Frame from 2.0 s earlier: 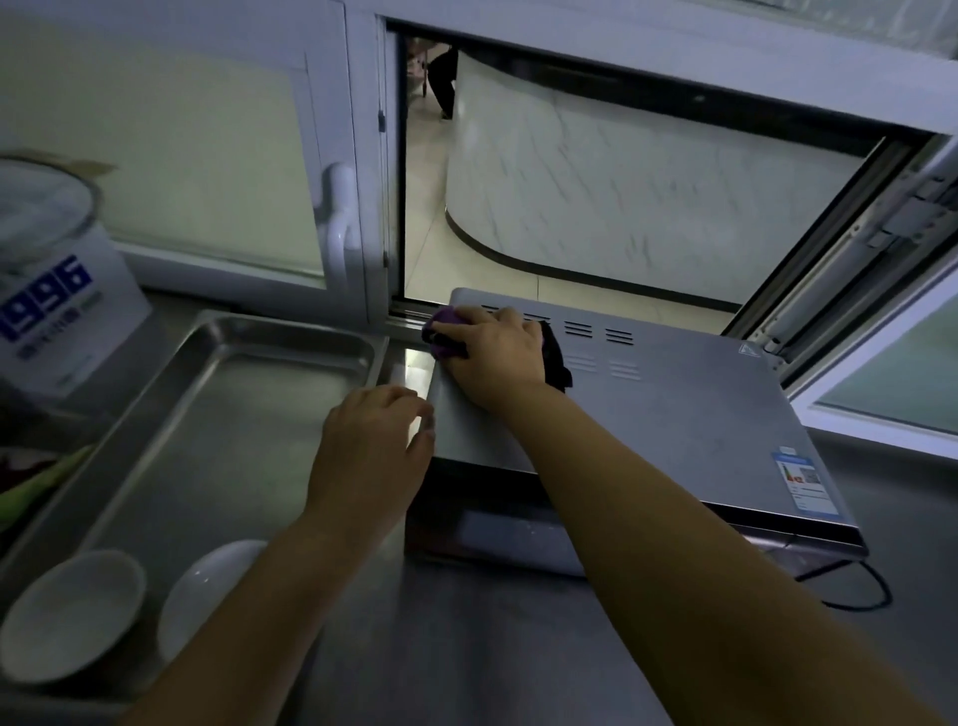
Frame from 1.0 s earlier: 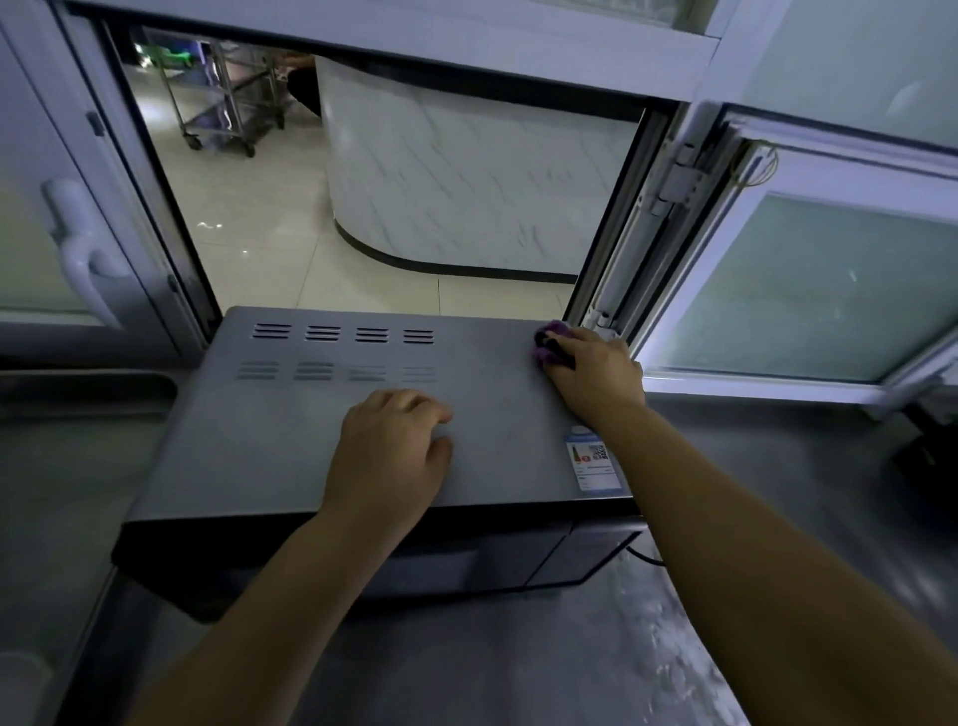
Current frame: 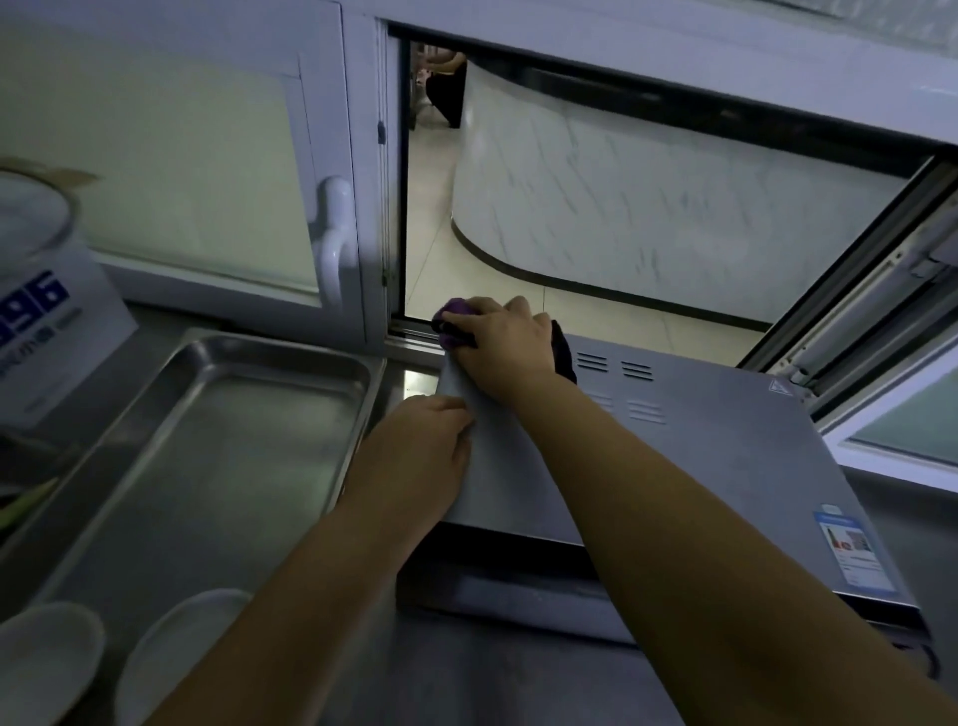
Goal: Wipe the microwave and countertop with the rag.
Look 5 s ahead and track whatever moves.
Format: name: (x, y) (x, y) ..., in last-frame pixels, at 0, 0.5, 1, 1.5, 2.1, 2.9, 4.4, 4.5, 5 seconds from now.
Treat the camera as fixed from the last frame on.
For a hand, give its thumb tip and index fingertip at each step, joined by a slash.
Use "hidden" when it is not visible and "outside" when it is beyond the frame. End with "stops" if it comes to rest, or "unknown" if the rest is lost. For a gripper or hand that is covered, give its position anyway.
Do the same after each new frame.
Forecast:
purple rag with black trim: (479, 329) (666, 365) (791, 390) (868, 481) outside (770, 617) (770, 554) (795, 542) (807, 472)
left hand: (463, 428)/(466, 422) (634, 458)/(629, 426) (846, 495)/(826, 472) (838, 500)/(819, 482) (885, 490)/(866, 485) (853, 477)/(837, 461) (843, 477)/(831, 457) (851, 479)/(830, 455) (844, 478)/(821, 453)
right hand: (453, 340)/(441, 312) (647, 367)/(640, 341) (785, 396)/(772, 369) (858, 496)/(845, 454) outside/(950, 581) (780, 603)/(758, 582) (777, 527)/(764, 499) (798, 528)/(791, 494) (809, 485)/(807, 450)

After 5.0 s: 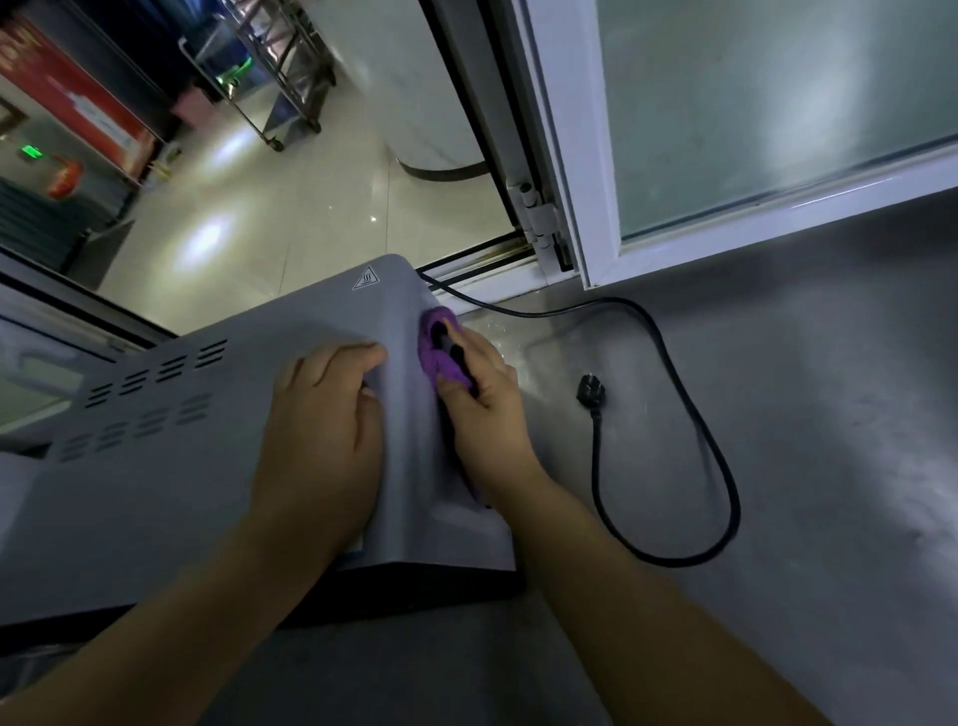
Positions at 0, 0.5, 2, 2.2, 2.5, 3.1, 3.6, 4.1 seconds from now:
purple rag with black trim: (445, 359) (486, 410) (505, 478) (510, 515) (504, 559) (418, 585) (433, 345) (454, 426)
right hand: (443, 378)/(443, 329) (476, 388)/(464, 368) (497, 439)/(505, 444) (506, 485)/(507, 493) (499, 545)/(491, 512) (416, 589)/(409, 520) (418, 310)/(410, 276) (447, 410)/(440, 355)

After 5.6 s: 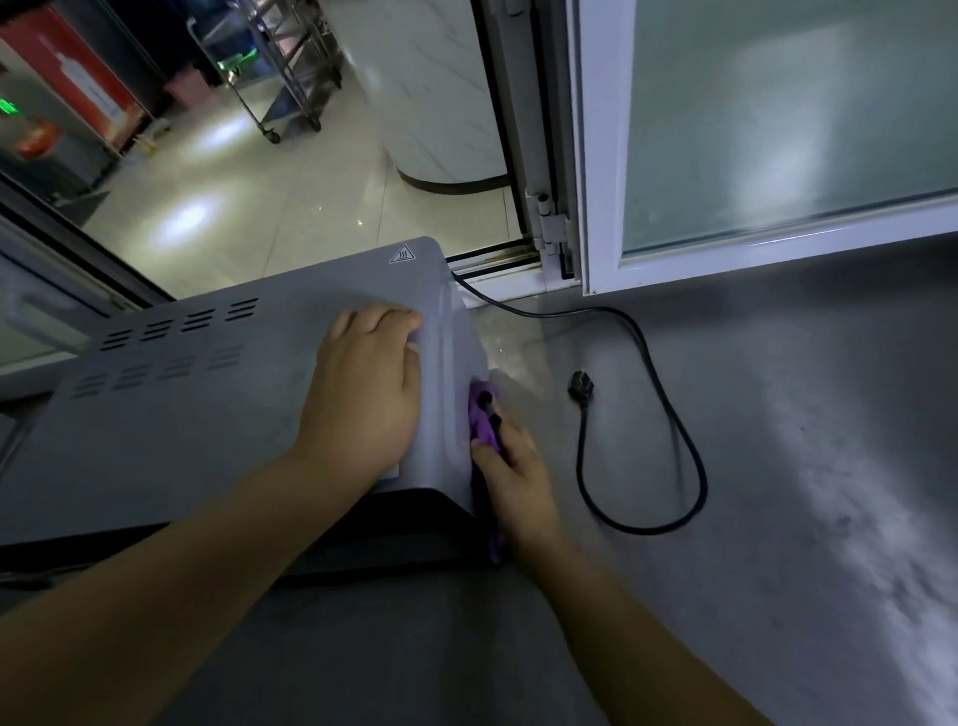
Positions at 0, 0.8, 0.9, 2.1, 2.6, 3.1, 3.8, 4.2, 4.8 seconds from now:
purple rag with black trim: (485, 442) (487, 378) (488, 379) (488, 592) (405, 607) outside outside outside outside
left hand: (399, 343)/(410, 323) (403, 341)/(411, 321) (403, 340)/(410, 320) (378, 343)/(399, 326) (148, 479)/(189, 451) outside/(82, 692) outside outside outside
right hand: (471, 442)/(481, 399) (482, 335)/(477, 340) (483, 335)/(477, 341) (488, 524)/(470, 513) (407, 540)/(401, 493) outside outside outside outside

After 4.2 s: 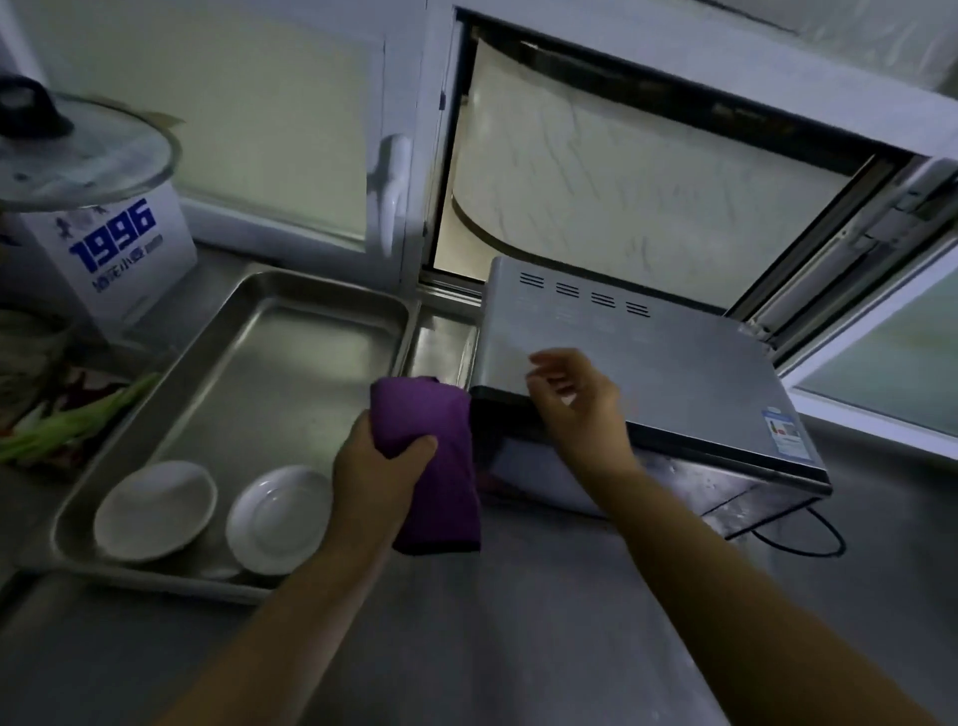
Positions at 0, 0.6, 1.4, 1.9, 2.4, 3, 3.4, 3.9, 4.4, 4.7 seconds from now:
purple rag with black trim: (431, 461) (446, 400) (472, 302) (469, 326) (453, 390) (465, 319) (455, 358) (452, 445) (456, 357) (460, 345)
left hand: (431, 434)/(402, 405) (440, 401)/(447, 371) (474, 290)/(466, 261) (469, 312)/(470, 285) (452, 373)/(446, 336) (461, 306)/(457, 293) (453, 345)/(455, 327) (441, 416)/(440, 394) (453, 351)/(454, 342) (456, 338)/(454, 324)
right hand: (531, 380)/(529, 364) (497, 316)/(497, 303) (493, 303)/(492, 309) (496, 308)/(493, 311) (493, 312)/(494, 314) (492, 308)/(492, 313) (496, 317)/(494, 314) (495, 317)/(495, 314) (488, 311)/(493, 314) (490, 310)/(493, 314)

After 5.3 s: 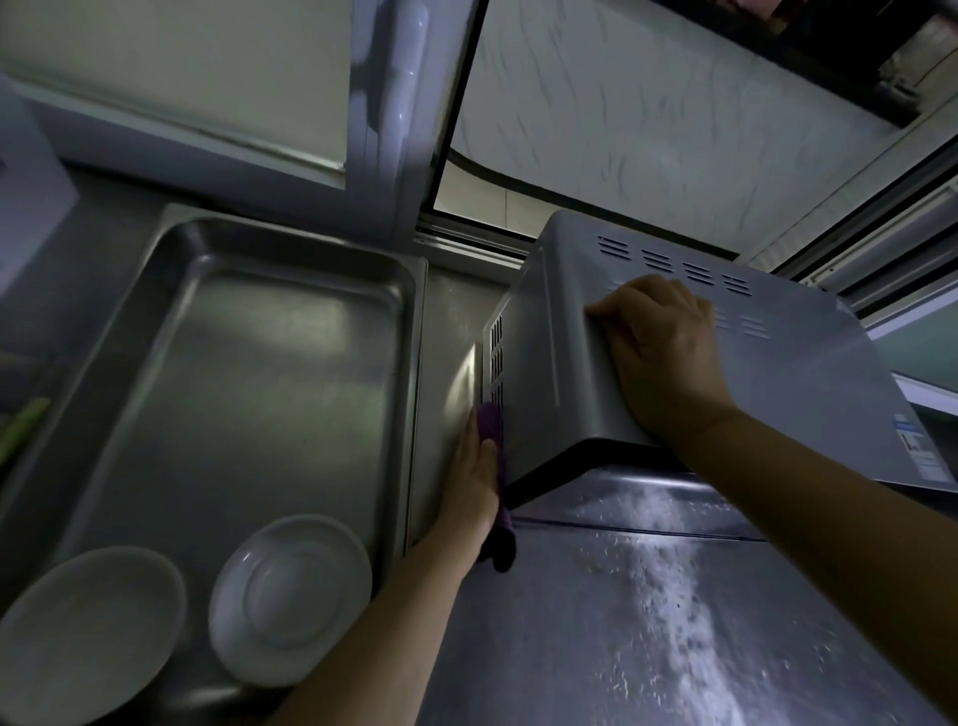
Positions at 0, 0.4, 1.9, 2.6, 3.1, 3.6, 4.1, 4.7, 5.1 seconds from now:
purple rag with black trim: (494, 472) (536, 496) (543, 449) (494, 398) (547, 371) (539, 351) (500, 373) (562, 300) (504, 339)
left hand: (487, 439)/(478, 407) (514, 451)/(501, 409) (534, 410)/(522, 358) (494, 395)/(496, 378) (539, 366)/(538, 323) (533, 360)/(528, 315) (497, 373)/(495, 347) (575, 305)/(569, 263) (500, 338)/(495, 311)
right hand: (603, 315)/(595, 311) (603, 318)/(598, 311) (604, 321)/(596, 314) (601, 324)/(593, 315) (602, 323)/(595, 316) (582, 277)/(574, 272) (586, 218)/(572, 209) (583, 223)/(573, 217) (581, 221)/(570, 221)

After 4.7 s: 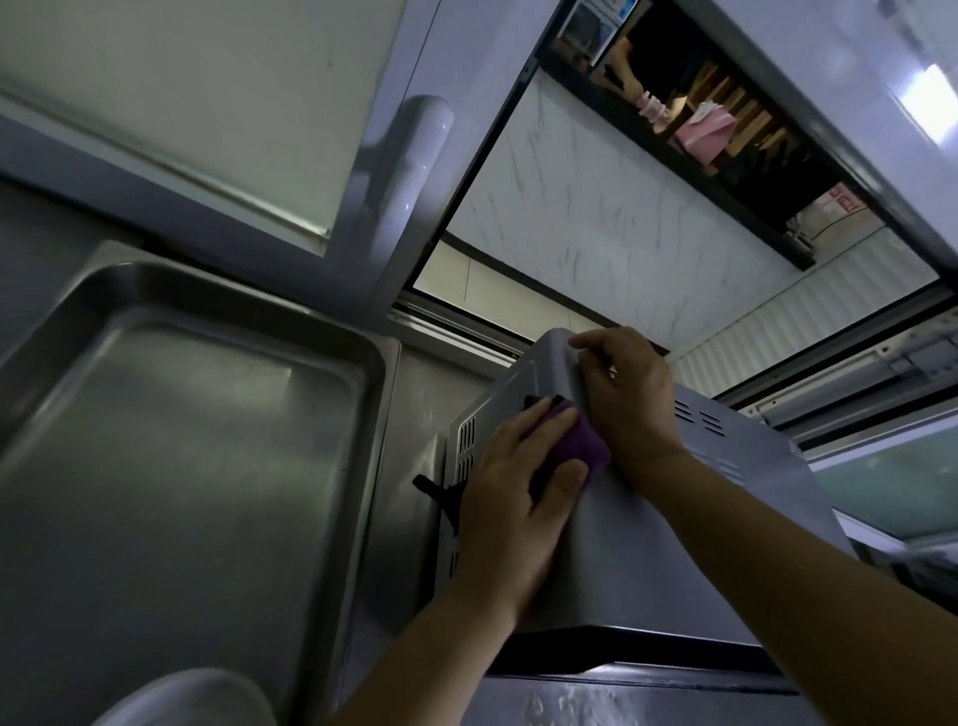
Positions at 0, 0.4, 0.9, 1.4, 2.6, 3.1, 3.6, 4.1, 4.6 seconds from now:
purple rag with black trim: (569, 446) (479, 450) (519, 439) (533, 403) (541, 346) (469, 411) (463, 458) (452, 608) (593, 589)
left hand: (584, 457)/(578, 405) (476, 450)/(472, 417) (512, 430)/(507, 394) (523, 397)/(521, 356) (538, 336)/(536, 307) (461, 401)/(458, 388) (455, 451)/(463, 438) (443, 560)/(443, 537) (597, 558)/(581, 493)
right hand: (585, 352)/(574, 344) (583, 350)/(572, 347) (588, 351)/(574, 346) (596, 349)/(575, 348) (599, 347)/(582, 340) (601, 351)/(582, 341) (603, 345)/(583, 342) (615, 351)/(592, 339) (706, 442)/(690, 426)

